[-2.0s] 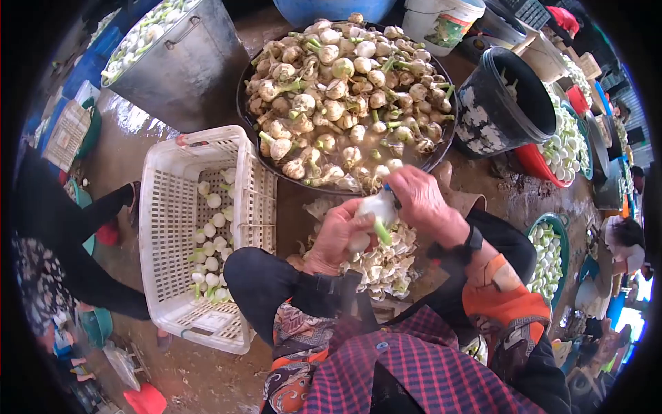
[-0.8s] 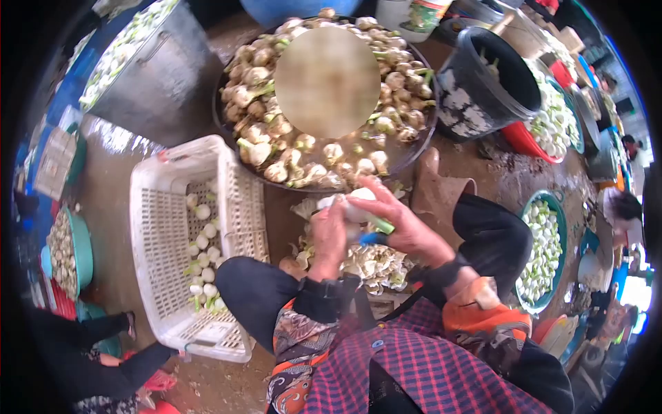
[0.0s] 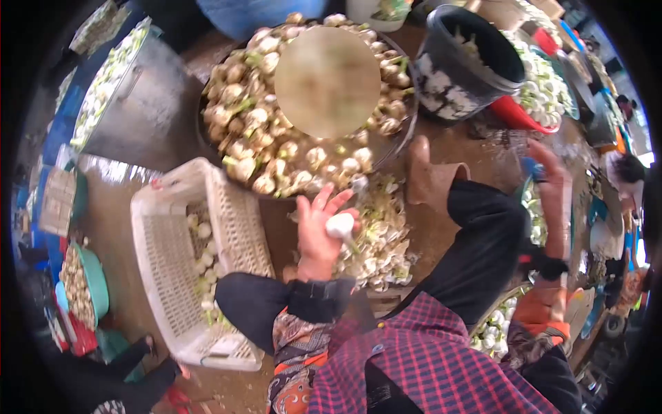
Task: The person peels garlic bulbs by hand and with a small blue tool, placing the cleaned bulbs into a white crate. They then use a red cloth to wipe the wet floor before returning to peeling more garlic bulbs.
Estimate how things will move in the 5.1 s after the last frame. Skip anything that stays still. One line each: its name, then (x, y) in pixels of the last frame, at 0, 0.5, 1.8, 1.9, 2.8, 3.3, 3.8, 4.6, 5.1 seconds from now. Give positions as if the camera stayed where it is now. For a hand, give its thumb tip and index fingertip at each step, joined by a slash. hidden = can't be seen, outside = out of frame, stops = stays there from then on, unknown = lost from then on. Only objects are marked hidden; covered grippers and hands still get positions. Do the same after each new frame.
small blue-handled knife: (532, 168) (459, 79) (333, 186) (341, 191) (360, 175) (340, 202) (378, 160) (395, 228) (355, 199)
small white garlic bulb: (340, 225) (443, 79) hidden hidden hidden hidden hidden hidden hidden
garlic bulb with green stem: hidden hidden (326, 198) (326, 199) (337, 194) (322, 199) (341, 210) (336, 213) (329, 202)
left hand: (297, 198)/(331, 186) (306, 199)/(332, 195) (343, 205)/(318, 184) (343, 209)/(321, 187) (317, 210)/(325, 197) (316, 204)/(324, 187) (315, 202)/(343, 193) (312, 200)/(341, 199) (311, 202)/(324, 190)
right hand: (531, 182)/(529, 153) (458, 81)/(451, 77) (326, 184)/(321, 174) (333, 190)/(324, 177) (365, 177)/(360, 160) (352, 203)/(335, 185) (370, 174)/(367, 168) (397, 209)/(398, 208) (357, 194)/(353, 189)

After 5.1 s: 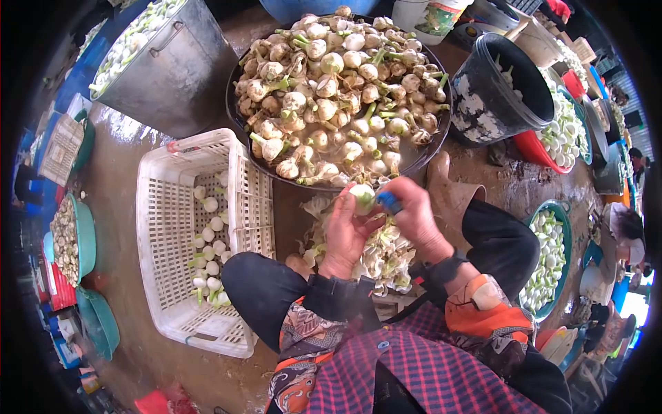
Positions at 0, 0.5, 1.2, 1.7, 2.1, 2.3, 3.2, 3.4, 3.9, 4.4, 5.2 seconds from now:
small blue-handled knife: (388, 201) (393, 220) (393, 140) (363, 182) (381, 180) (378, 191) (373, 200) (385, 192) (389, 198) (381, 186) (393, 192)
garlic bulb with green stem: (361, 199) (234, 198) hidden hidden hidden hidden hidden hidden hidden hidden hidden
garlic bulb with green stem: hidden hidden (370, 153) (343, 194) (346, 188) (341, 197) (343, 201) (347, 200) (355, 199) stops
left hand: (343, 195)/(355, 185) (220, 220)/(246, 179) (364, 191)/(345, 174) (367, 203)/(332, 175) (325, 190)/(352, 187) (329, 195)/(346, 186) (343, 195)/(350, 192) (343, 193)/(353, 190) (336, 192)/(354, 191) (383, 209)/(353, 181) (330, 188)/(357, 189)
right hand: (391, 197)/(388, 191) (400, 219)/(392, 220) (390, 145)/(382, 136) (362, 177)/(355, 169) (385, 190)/(374, 164) (384, 189)/(369, 170) (375, 203)/(368, 187) (373, 187)/(369, 190) (376, 198)/(373, 176) (379, 178)/(373, 171) (386, 186)/(381, 174)

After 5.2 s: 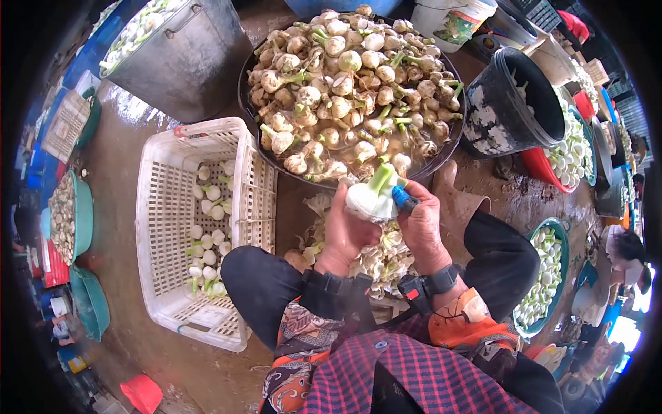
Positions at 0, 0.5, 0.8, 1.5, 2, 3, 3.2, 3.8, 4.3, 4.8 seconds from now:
small blue-handled knife: (403, 198) (444, 189) (407, 212) (452, 204) (415, 164) (377, 177) (380, 192) (393, 194) (423, 187) (380, 204)
garlic bulb with green stem: (368, 201) (348, 216) (368, 209) (346, 209) (210, 197) hidden hidden hidden hidden hidden
garlic bulb with green stem: (401, 162) (401, 162) (401, 162) (401, 162) (401, 162) (367, 191) (364, 193) (364, 194) (361, 200) (364, 200)
left hand: (340, 188)/(367, 191) (333, 193)/(355, 189) (354, 192)/(366, 185) (325, 196)/(355, 192) (196, 227)/(234, 168) (374, 201)/(349, 177) (374, 207)/(356, 182) (341, 191)/(361, 189) (347, 204)/(370, 190) (364, 200)/(372, 193)
right hand: (397, 190)/(393, 178) (432, 184)/(421, 177) (400, 211)/(395, 197) (465, 198)/(435, 183) (413, 166)/(409, 148) (375, 183)/(370, 172) (384, 194)/(370, 173) (390, 192)/(383, 178) (419, 179)/(408, 169) (392, 208)/(383, 193)

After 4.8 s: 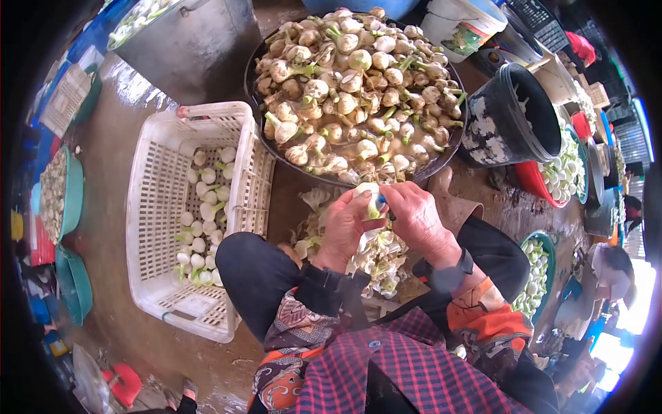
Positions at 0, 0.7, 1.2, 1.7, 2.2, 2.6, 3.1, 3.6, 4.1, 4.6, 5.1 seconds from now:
small blue-handled knife: (383, 200) (401, 204) (408, 176) (395, 188) (402, 131) (404, 106) (384, 167) (388, 187) (405, 189) (407, 188) (388, 223)
garlic bulb with green stem: (366, 196) (378, 198) (394, 219) (204, 171) hidden hidden hidden hidden hidden hidden hidden
garlic bulb with green stem: hidden hidden hidden hidden hidden hidden (365, 184) (367, 194) (378, 185) (411, 163) (371, 225)
left hand: (367, 195)/(374, 188) (371, 192)/(379, 192) (399, 223)/(384, 188) (288, 195)/(307, 158) (396, 229)/(391, 197) (374, 196)/(369, 185) (370, 192)/(353, 166) (377, 203)/(366, 175) (368, 177)/(379, 179) (374, 184)/(383, 174) (342, 167)/(345, 164)
right hand: (393, 204)/(387, 189) (406, 205)/(396, 191) (413, 189)/(411, 183) (398, 190)/(386, 163) (373, 211)/(361, 199) (413, 107)/(407, 90) (380, 165)/(372, 156) (386, 180)/(378, 167) (404, 194)/(404, 171) (410, 185)/(408, 173) (400, 212)/(390, 207)

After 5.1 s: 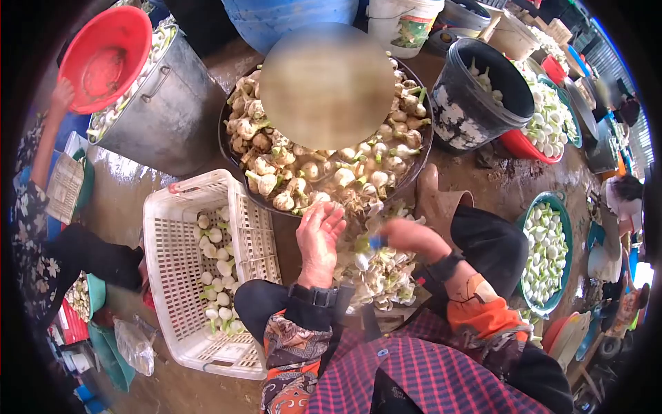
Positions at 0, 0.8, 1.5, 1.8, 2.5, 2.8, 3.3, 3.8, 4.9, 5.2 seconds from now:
small blue-handled knife: (376, 242) (359, 197) (368, 223) (370, 219) (390, 243) (391, 241) (391, 239) (373, 235) (387, 244) (390, 269)
garlic bulb with green stem: (361, 248) (353, 206) (348, 223) (354, 226) (366, 232) (365, 231) (364, 231) (359, 230) (361, 245) (372, 254)
left hand: (317, 206)/(321, 202) (369, 212)/(348, 192) (348, 222)/(347, 211) (332, 221)/(345, 217) (341, 231)/(358, 228) (372, 248)/(366, 230) (369, 242)/(358, 215) (369, 237)/(357, 214) (342, 229)/(363, 227) (384, 256)/(376, 243)
right hand: (385, 229)/(375, 226) (368, 200)/(363, 183) (372, 235)/(376, 207) (372, 228)/(374, 221) (392, 255)/(392, 251) (378, 254)/(379, 245) (390, 241)/(384, 222) (367, 232)/(369, 208) (379, 241)/(374, 238) (382, 264)/(378, 259)

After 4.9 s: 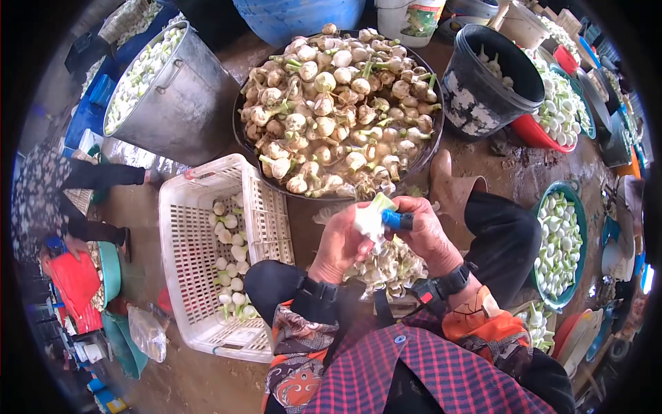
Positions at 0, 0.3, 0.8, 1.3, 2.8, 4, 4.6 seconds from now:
small blue-handled knife: (395, 219) (400, 248) (457, 249) (397, 231) (392, 222) (394, 233) (383, 229)
garlic bulb with green stem: (369, 220) (382, 233) (344, 225) (389, 245) (366, 239) hidden hidden
left hand: (350, 204)/(372, 204) (394, 236)/(386, 223) (332, 207)/(360, 196) (382, 230)/(388, 225) (375, 228)/(372, 208) (384, 222)/(388, 214) (366, 218)/(369, 213)
right hand: (388, 216)/(383, 214) (392, 243)/(388, 238) (448, 244)/(429, 240) (388, 231)/(384, 228) (401, 235)/(396, 223) (388, 236)/(381, 207) (389, 247)/(372, 200)

